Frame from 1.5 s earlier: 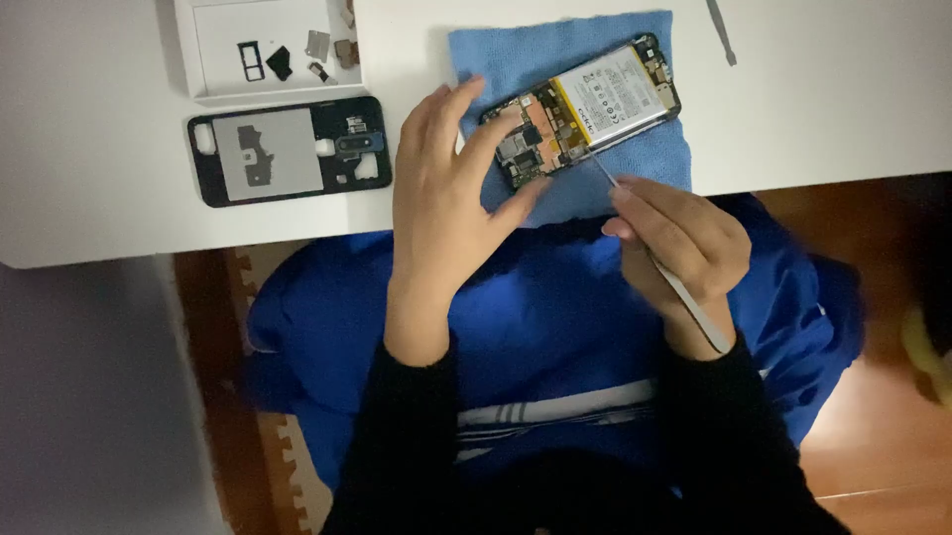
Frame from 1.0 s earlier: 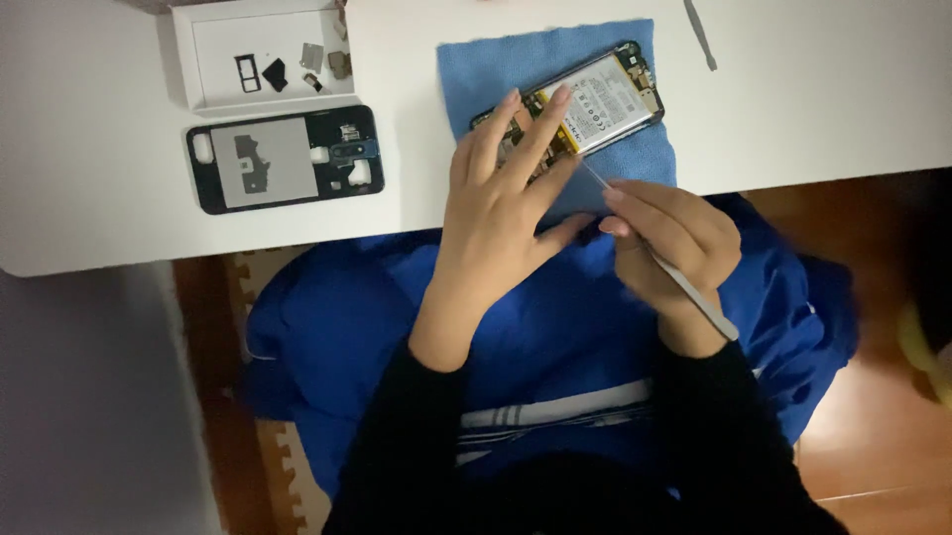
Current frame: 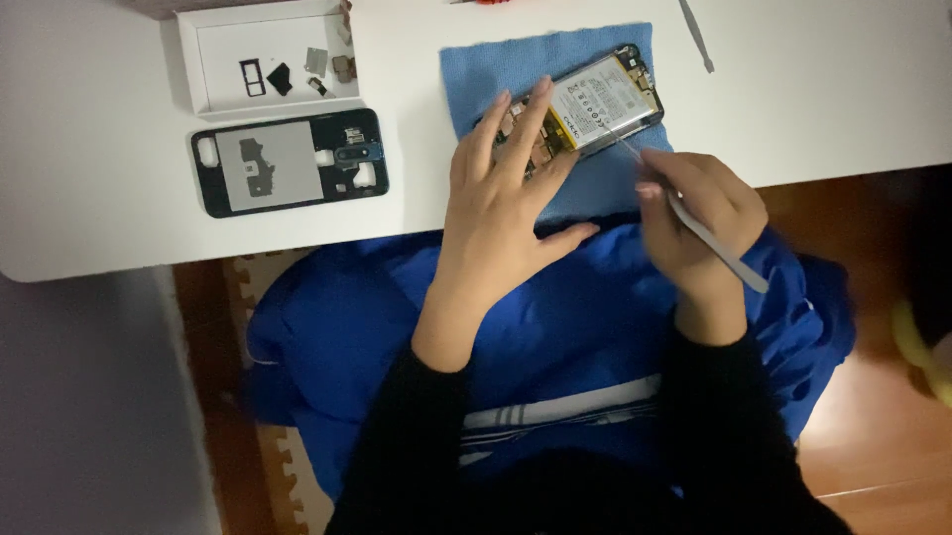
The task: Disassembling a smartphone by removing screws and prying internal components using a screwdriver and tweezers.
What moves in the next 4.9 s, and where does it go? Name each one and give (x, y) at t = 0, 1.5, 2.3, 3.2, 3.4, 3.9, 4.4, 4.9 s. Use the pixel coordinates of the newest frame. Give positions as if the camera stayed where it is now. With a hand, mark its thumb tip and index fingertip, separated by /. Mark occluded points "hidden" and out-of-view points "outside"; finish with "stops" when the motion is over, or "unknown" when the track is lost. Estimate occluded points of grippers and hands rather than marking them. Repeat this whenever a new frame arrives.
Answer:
white phone battery with yellow edges: (598, 103) (795, 96) (770, 97) stops
long silver tweezers: (695, 224) (815, 200) (904, 186) (740, 152) (725, 168) (752, 156) (744, 155) (741, 155)
left hand: (594, 222)/(577, 155) (596, 215)/(598, 148) (550, 173)/(516, 94) (539, 174)/(510, 100) (541, 175)/(507, 103) (537, 177)/(491, 103) stops
right hand: (641, 172)/(650, 152) (795, 131)/(807, 120) (847, 137)/(873, 141) (681, 124)/(683, 122) (673, 130)/(668, 134) (691, 136)/(698, 128) (685, 134)/(690, 126) (688, 134)/(693, 122)

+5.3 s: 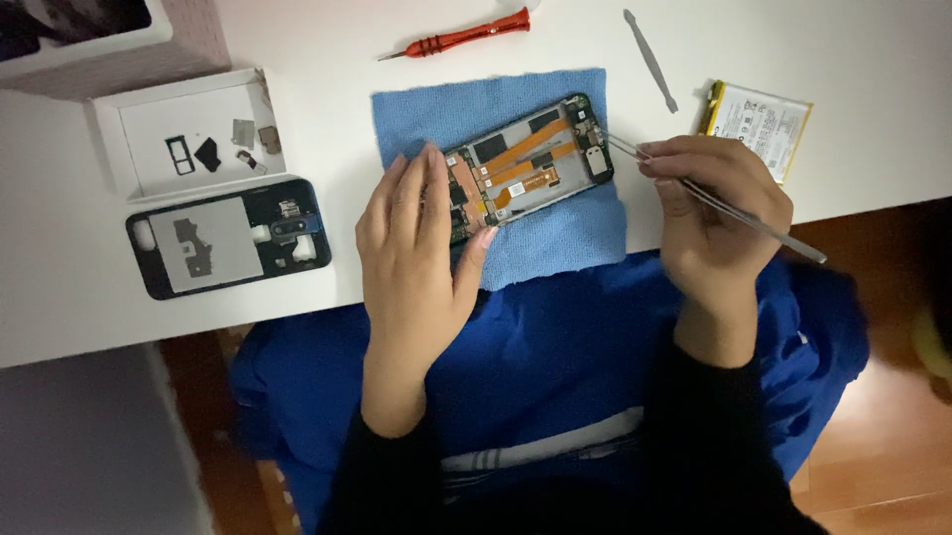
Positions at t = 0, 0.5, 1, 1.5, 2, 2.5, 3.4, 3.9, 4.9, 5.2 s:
long silver tweezers: (716, 202) (714, 202) (723, 201) (719, 205) (723, 199) (722, 200) (766, 184) (762, 184) (766, 172) (765, 173)
right hand: (655, 169)/(661, 164) (658, 177)/(654, 166) (657, 171)/(661, 170) (650, 172)/(654, 172) (655, 168)/(662, 174) (657, 171)/(664, 170) (696, 184)/(709, 169) (693, 185)/(704, 170) (700, 174)/(712, 153) (701, 174)/(712, 153)

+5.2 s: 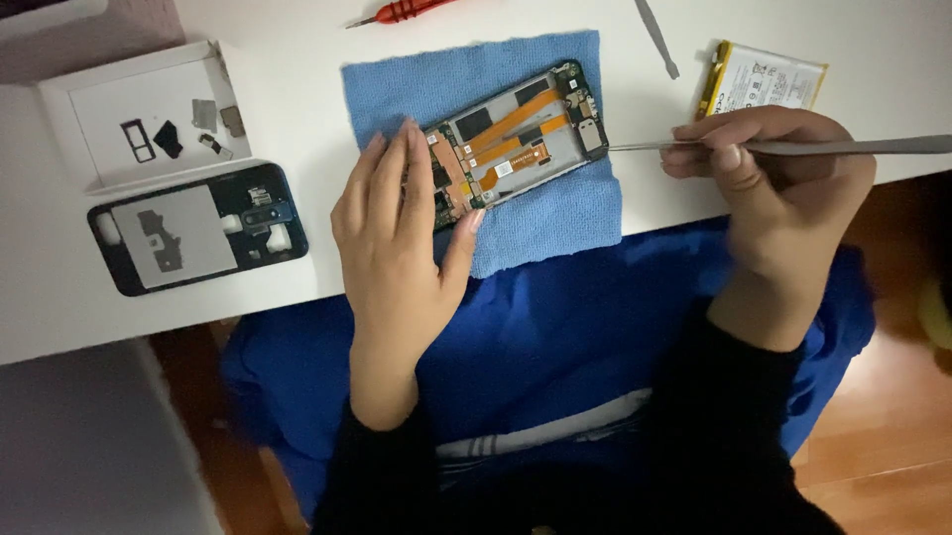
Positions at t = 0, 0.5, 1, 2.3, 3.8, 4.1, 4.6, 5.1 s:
long silver tweezers: (782, 147) (751, 217) (723, 245) (674, 258) (692, 236) (704, 253) (635, 266) (618, 252)
left hand: (479, 208)/(423, 135) (479, 210)/(426, 135) (480, 210)/(427, 136) (480, 210)/(431, 136) (476, 203)/(444, 135) (485, 205)/(450, 136) (511, 185)/(451, 115) (530, 173)/(476, 97)
right hand: (710, 149)/(723, 125) (680, 182)/(684, 183) (679, 185)/(682, 189) (646, 200)/(651, 201) (656, 190)/(655, 188) (672, 203)/(674, 202) (613, 237)/(610, 212) (595, 210)/(597, 187)

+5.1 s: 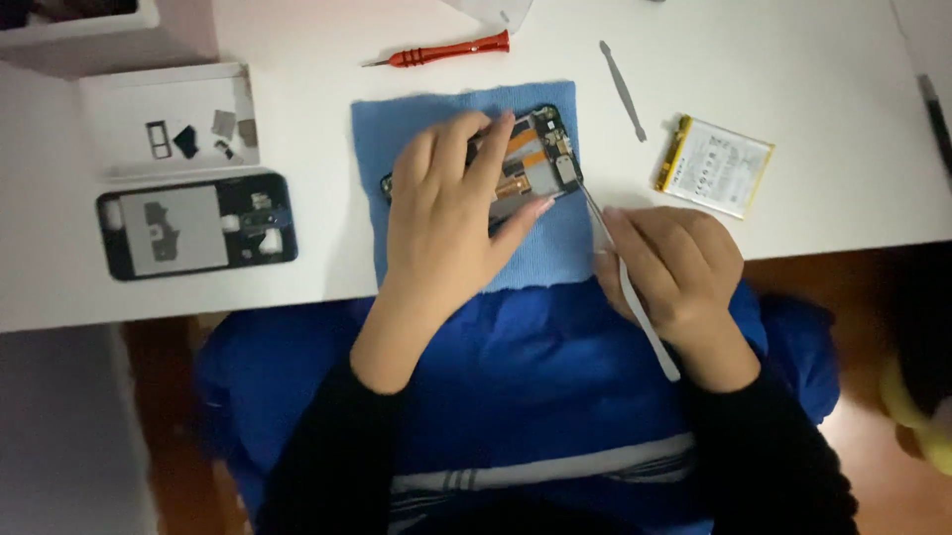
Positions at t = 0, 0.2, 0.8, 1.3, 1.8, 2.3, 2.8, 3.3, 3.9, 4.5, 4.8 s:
long silver tweezers: (623, 276) (633, 290) (657, 330) (645, 331) (653, 329) (679, 328) (686, 318) (660, 329) (642, 333) (654, 335) (655, 334)
left hand: (547, 192)/(505, 113) (549, 198)/(507, 116) (563, 224)/(519, 134) (563, 223)/(520, 136) (561, 222)/(521, 139) (562, 221)/(526, 135) (559, 221)/(522, 133) (561, 224)/(524, 137) stops
right hand: (604, 234)/(609, 212) (617, 236)/(617, 224) (627, 256)/(618, 239) (615, 259)/(610, 246) (631, 257)/(626, 247) (620, 284)/(639, 259) (611, 279)/(636, 247) (609, 268)/(620, 254) (598, 268)/(604, 256) (608, 273)/(614, 260) (606, 274)/(620, 256)

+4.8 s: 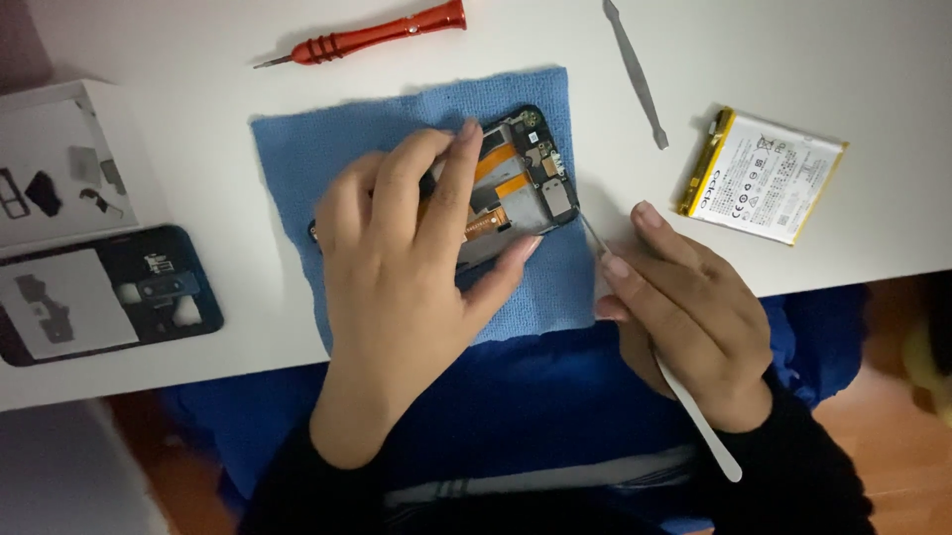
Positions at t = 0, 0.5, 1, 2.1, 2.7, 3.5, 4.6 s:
long silver tweezers: (654, 354) (652, 351) (637, 349) (854, 199) (865, 142) stops
red precision screwdriver: (372, 34) (372, 34) (372, 34) (372, 34) (372, 34) (673, 83) (659, 139)
right hand: (593, 288)/(610, 267) (597, 273)/(607, 267) (598, 274)/(606, 259) (868, 54)/(855, 18) outside (669, 50)/(678, 27) (645, 108)/(633, 111)

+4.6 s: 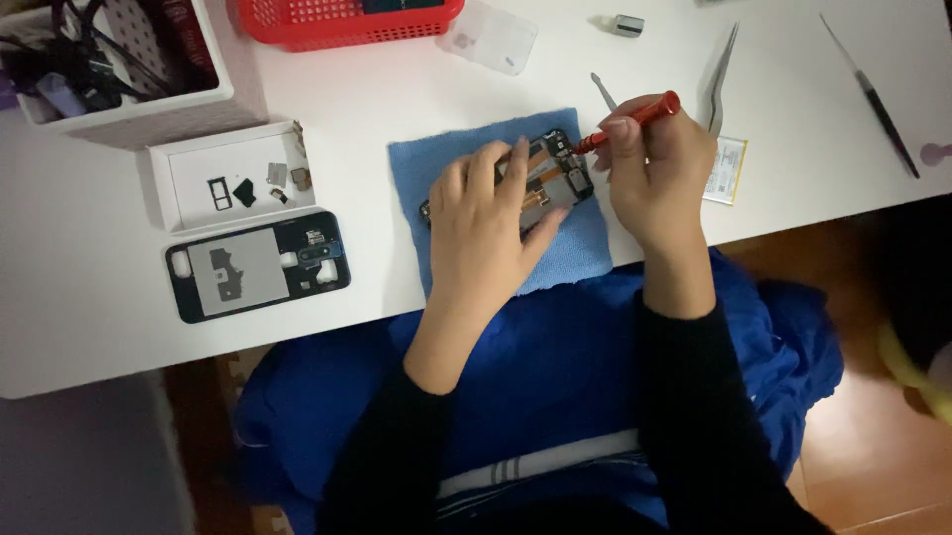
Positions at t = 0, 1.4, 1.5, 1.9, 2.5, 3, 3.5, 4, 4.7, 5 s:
red precision screwdriver: (625, 123) (589, 136) (589, 134) (591, 134) (587, 135) (583, 133) (579, 134) (579, 127) (584, 124) (577, 128)
right hand: (615, 110)/(609, 121) (574, 115)/(587, 83) (589, 116)/(590, 71) (578, 112)/(593, 81) (588, 123)/(585, 80) (586, 118)/(586, 71) (582, 119)/(585, 64) (583, 124)/(580, 64) (558, 130)/(571, 79) (584, 122)/(588, 60)

